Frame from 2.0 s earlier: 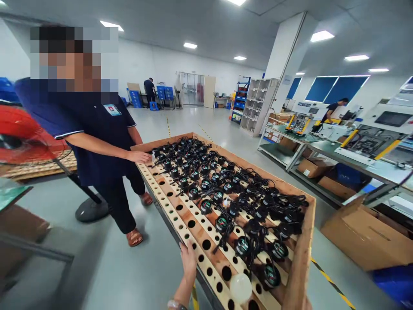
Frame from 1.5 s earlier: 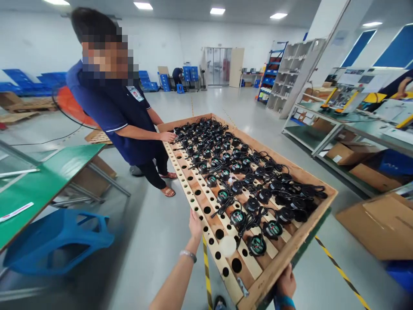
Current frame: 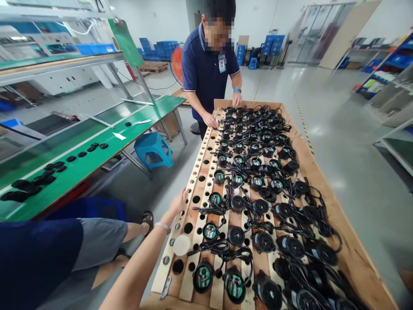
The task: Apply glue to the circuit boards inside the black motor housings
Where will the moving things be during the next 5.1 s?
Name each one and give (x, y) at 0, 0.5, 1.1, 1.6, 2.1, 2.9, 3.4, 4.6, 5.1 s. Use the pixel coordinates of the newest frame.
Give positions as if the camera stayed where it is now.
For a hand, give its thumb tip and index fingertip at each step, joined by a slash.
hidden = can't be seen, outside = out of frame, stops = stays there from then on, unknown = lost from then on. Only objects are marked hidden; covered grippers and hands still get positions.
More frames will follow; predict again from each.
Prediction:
wooden tray of motor housings: (252, 194) (255, 180) stops
small white glue bottle: (237, 180) (226, 196) (211, 194) (250, 187) (255, 190) (184, 190) (157, 243) (158, 276) (225, 261)
left hand: (186, 191)/(186, 188) (229, 199)/(233, 197) (211, 185)/(215, 183) (262, 191)/(263, 187) (266, 192)/(267, 187) (210, 195)/(207, 187) (173, 244)/(171, 240) (171, 298)/(180, 284) unknown

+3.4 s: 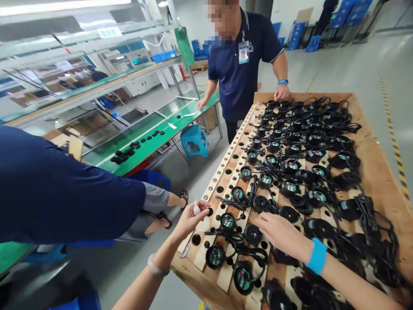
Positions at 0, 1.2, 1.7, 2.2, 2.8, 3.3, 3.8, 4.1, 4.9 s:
small white glue bottle: (196, 208) (195, 233) (253, 242) (348, 257) (386, 212) (330, 153) (311, 165) (303, 171) (298, 179)
bundled black power cable: hidden hidden hidden hidden hidden (354, 199) (371, 205) (383, 209) (392, 205)
left hand: (210, 210)/(208, 209) (206, 249)/(211, 244) unknown
right hand: (262, 227)/(257, 229) outside/(267, 291) unknown

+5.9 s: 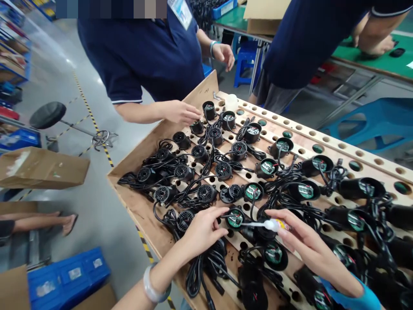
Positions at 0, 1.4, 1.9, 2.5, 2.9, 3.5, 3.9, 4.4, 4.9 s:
small white glue bottle: (274, 225) (252, 203) (248, 203) (245, 201) (245, 200) (247, 200) (249, 199) (246, 201) (247, 201)
right hand: (278, 228)/(268, 217) (247, 206)/(248, 207) (243, 207)/(244, 208) (240, 204)/(243, 207) (240, 203)/(243, 207) (243, 202)/(246, 208) (245, 201)/(246, 204) (242, 204)/(242, 204) (243, 204)/(242, 203)

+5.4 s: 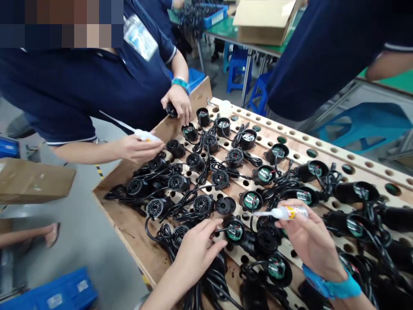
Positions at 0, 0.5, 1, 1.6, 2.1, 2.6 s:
small white glue bottle: (289, 213) (242, 185) (236, 188) stops
round black housing cap: (267, 240) (267, 240) (267, 240) (256, 245) (265, 239) (264, 247)
left hand: (223, 241)/(225, 225) (213, 238)/(219, 235) (216, 236)/(220, 236) (216, 246)/(223, 245) (220, 237)/(224, 235) (220, 246)/(230, 237)
right hand: (293, 212)/(285, 206) (241, 189)/(237, 184) (239, 188)/(233, 185) (257, 251)/(254, 242) (267, 245)/(266, 232) (268, 247)/(259, 243)

